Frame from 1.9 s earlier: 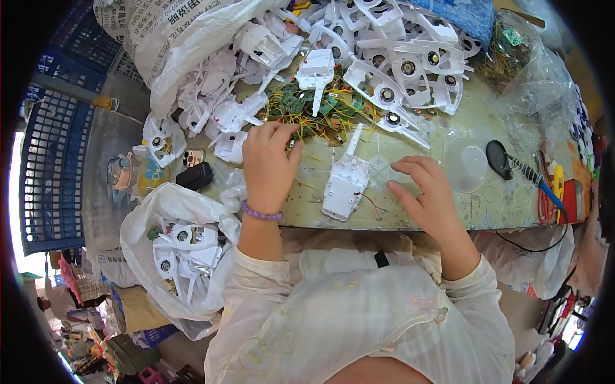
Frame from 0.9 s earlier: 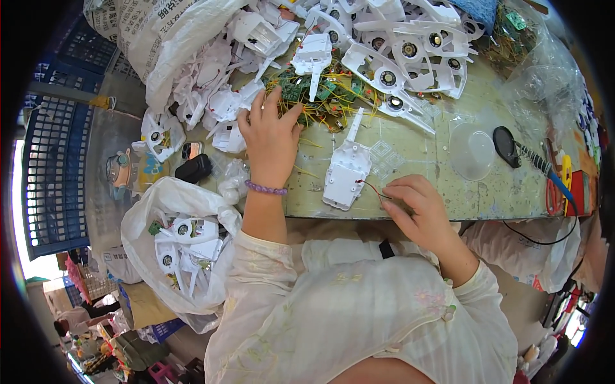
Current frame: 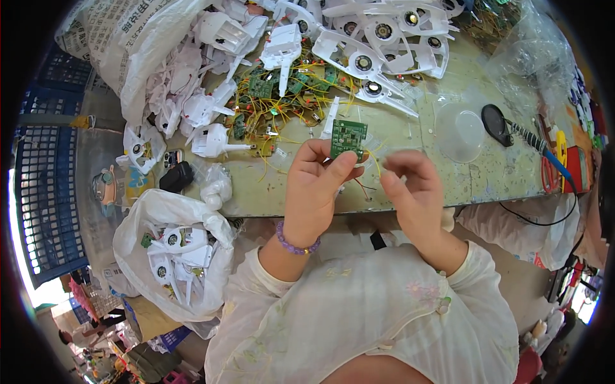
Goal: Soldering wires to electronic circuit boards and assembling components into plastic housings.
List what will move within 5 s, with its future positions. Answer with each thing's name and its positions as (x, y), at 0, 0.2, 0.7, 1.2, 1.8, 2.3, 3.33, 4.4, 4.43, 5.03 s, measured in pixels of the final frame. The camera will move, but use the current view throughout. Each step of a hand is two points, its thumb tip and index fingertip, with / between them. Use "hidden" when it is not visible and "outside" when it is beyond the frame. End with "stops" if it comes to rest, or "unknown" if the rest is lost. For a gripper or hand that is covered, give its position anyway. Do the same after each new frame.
white plastic back housing with red wire: (329, 130) (329, 130) (339, 169) (340, 148) (345, 150) (350, 152) (339, 134) (338, 149) stops
green circuit board with yellow wires: (348, 139) (376, 153) (382, 174) (387, 167) (387, 167) (386, 167) (390, 155) stops
blue and black soldering iron: (546, 153) (546, 153) (546, 153) (546, 153) (546, 153) (546, 153) (512, 226) (433, 217) (433, 217) (444, 219)
left hand: (348, 157)/(338, 150) (372, 172)/(357, 159) (349, 193)/(332, 160) (366, 191)/(378, 180) (372, 192)/(374, 186) (365, 189)/(367, 182) (372, 179)/(375, 170) stops
right hand: (382, 180)/(395, 153) (386, 158)/(382, 137) (392, 174)/(388, 156) (401, 193)/(404, 185) (393, 194)/(396, 189) (393, 176)/(397, 155) (525, 256)/(533, 250) (441, 245)/(445, 232) (440, 245)/(445, 232) (451, 259)/(457, 239)

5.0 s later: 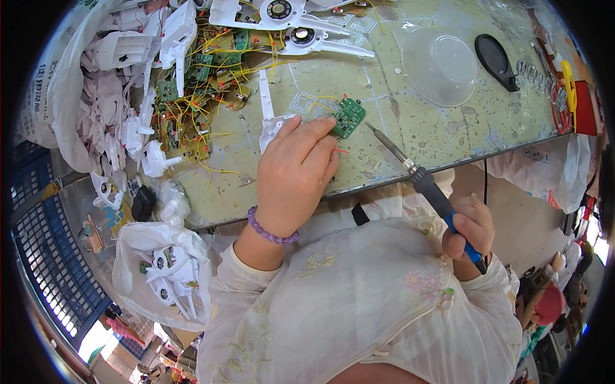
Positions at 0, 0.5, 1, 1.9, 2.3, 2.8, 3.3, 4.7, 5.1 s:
white plastic back housing with red wire: (272, 131) (291, 128) (281, 120) (274, 121) (275, 122) (275, 124) (274, 124) (250, 101) (268, 178)
green circuit board with yellow wires: (348, 117) (344, 123) (344, 123) (345, 121) (346, 122) (346, 121) (345, 122) (309, 135) (269, 149)
blue and black soldering iron: (435, 197) (443, 191) (437, 190) (424, 197) (422, 197) (422, 196) (444, 195) (568, 112) (568, 112)
white plastic front housing with speaker: hidden hidden hidden hidden hidden hidden hidden outside (359, 103)
left hand: (329, 148)/(331, 140) (329, 163)/(331, 151) (334, 154)/(334, 146) (333, 144)/(334, 140) (334, 145)/(335, 141) (334, 147)/(335, 141) (333, 146)/(333, 141) (317, 149)/(308, 101) (282, 166)/(251, 138)
right hand: (450, 244)/(456, 217) (458, 238)/(464, 209) (448, 237)/(456, 208) (436, 232)/(442, 213) (434, 231)/(441, 214) (437, 227)/(442, 211) (465, 236)/(465, 210) outside (370, 144)/(369, 126)

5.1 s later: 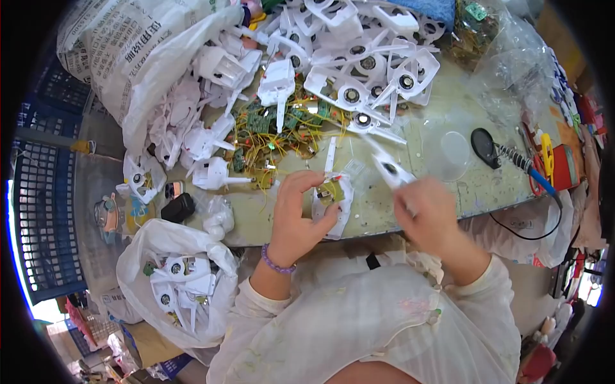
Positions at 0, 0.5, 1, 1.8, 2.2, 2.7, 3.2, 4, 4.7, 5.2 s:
white plastic back housing with red wire: (334, 206) (336, 185) stops
green circuit board with yellow wires: (331, 191) (354, 207) (351, 203) (346, 197) hidden hidden hidden hidden hidden hidden
blue and black soldering iron: (529, 170) (529, 170) (529, 170) (529, 170) (529, 170) (536, 169) (469, 231) (438, 226) (443, 211) (454, 215)
white plastic front housing with speaker: (392, 173) (392, 188) stops
left hand: (332, 207)/(321, 181) (345, 218)/(343, 198) (344, 215)/(339, 197) (340, 216)/(334, 186) (365, 227)/(370, 217) (380, 206)/(383, 201) (378, 196)/(378, 193) stops
right hand: (395, 201)/(398, 187) (359, 193)/(354, 156) (370, 188)/(360, 182) (373, 214)/(366, 205) (380, 235)/(380, 223) (543, 168)/(538, 169) (480, 264)/(491, 256) (430, 256)/(440, 247) (436, 241)/(445, 232) (457, 236)/(464, 228)

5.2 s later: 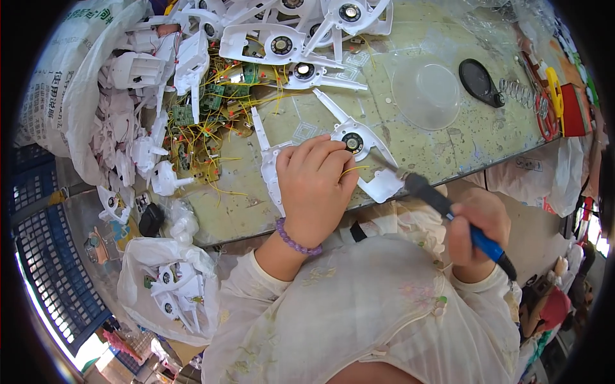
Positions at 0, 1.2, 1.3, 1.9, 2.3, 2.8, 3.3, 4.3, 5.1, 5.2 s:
white plastic back housing with red wire: (271, 165) (271, 165) (271, 165) (271, 165) (271, 165) (271, 165) (271, 165) (271, 165) (287, 176) (288, 174)
green circuit board with yellow wires: hidden hidden hidden (342, 176) (343, 176) (345, 175) (345, 175) (336, 175) (329, 188) (329, 188)
blue and black soldering iron: (439, 204) (468, 199) (466, 199) (445, 197) (432, 199) (427, 198) (421, 202) (574, 199) (551, 117) (551, 117)
left hand: (347, 163)/(346, 158) (334, 180)/(336, 174) (337, 177)/(338, 171) (347, 163)/(345, 163) (347, 164)/(345, 165) (347, 162)/(344, 162) (348, 162)/(346, 162) (349, 164)/(342, 151) (317, 199)/(306, 192) (319, 193)/(305, 190)
right hand: (451, 213)/(459, 205) (473, 213)/(477, 202) (471, 213)/(476, 203) (450, 215)/(458, 204) (436, 219)/(446, 208) (433, 218)/(443, 208) (428, 221)/(435, 215) (577, 212)/(587, 212) (402, 158)/(411, 149) (394, 152)/(404, 147)

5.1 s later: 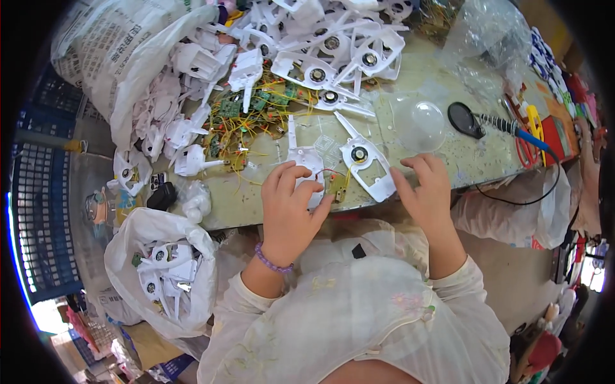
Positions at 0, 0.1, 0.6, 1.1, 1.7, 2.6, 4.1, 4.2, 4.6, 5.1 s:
white plastic back housing with red wire: (307, 168) (308, 167) (306, 163) (295, 175) (294, 168) (154, 291) (170, 286) (170, 286) hidden hidden
green circuit board with yellow wires: (337, 189) (337, 189) (323, 179) (296, 160) (291, 162) hidden hidden hidden hidden hidden
white plastic front housing with speaker: (363, 161) (363, 160) (368, 157) (317, 161) (315, 172) (160, 275) hidden hidden hidden hidden
white woven sack of assembled housings: (161, 274) (161, 274) (161, 274) (161, 274) (161, 274) (168, 275) (173, 285) (173, 286) (142, 297) (154, 289)
left hand: (326, 198)/(318, 189) (327, 194)/(317, 188) (312, 173)/(307, 172) (303, 157)/(293, 149) (318, 172)/(288, 149) (148, 272)/(152, 268) (191, 323)/(200, 326) (194, 324)/(205, 327) (96, 350)/(102, 355) (148, 340)/(167, 331)
right hand: (398, 173)/(405, 167) (392, 171)/(400, 168) (394, 163)/(395, 152) (310, 198)/(305, 185) (320, 215)/(310, 207) (195, 250)/(209, 241) (180, 247)/(190, 239) (178, 249)/(190, 241) (98, 239)/(111, 228) (163, 228)/(168, 217)

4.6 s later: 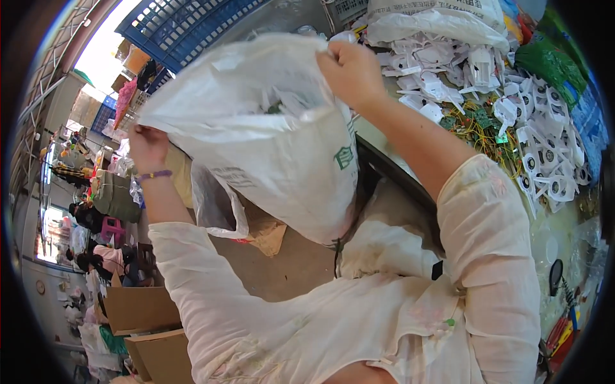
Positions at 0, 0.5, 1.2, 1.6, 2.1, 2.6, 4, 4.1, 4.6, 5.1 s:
white woven sack of assembled housings: (264, 134) (287, 142) (293, 140) (303, 146) (301, 150) (302, 137) stops
white plastic back housing with red wire: hidden hidden hidden hidden hidden hidden (473, 213) (476, 213) (485, 197) (497, 198)
green circuit board with yellow wires: hidden hidden hidden hidden hidden hidden hidden hidden (526, 186) (514, 195)
left hand: (135, 116)/(136, 126) (217, 166)/(242, 182) (329, 296)/(334, 282) (271, 226)/(277, 179) (244, 190)/(248, 182) (398, 253)/(399, 219) (470, 201)/(474, 188) (468, 225)/(476, 200) (473, 215)/(487, 183) (506, 202)/(511, 189)
right hand: (316, 54)/(333, 65) (357, 118)/(360, 117) (363, 109)/(375, 106) (335, 207)/(328, 178) (361, 167)/(361, 162) (381, 221)/(375, 189) (477, 240)/(485, 220) (501, 226)/(505, 208) (544, 186)/(540, 184) (523, 220)/(530, 213)

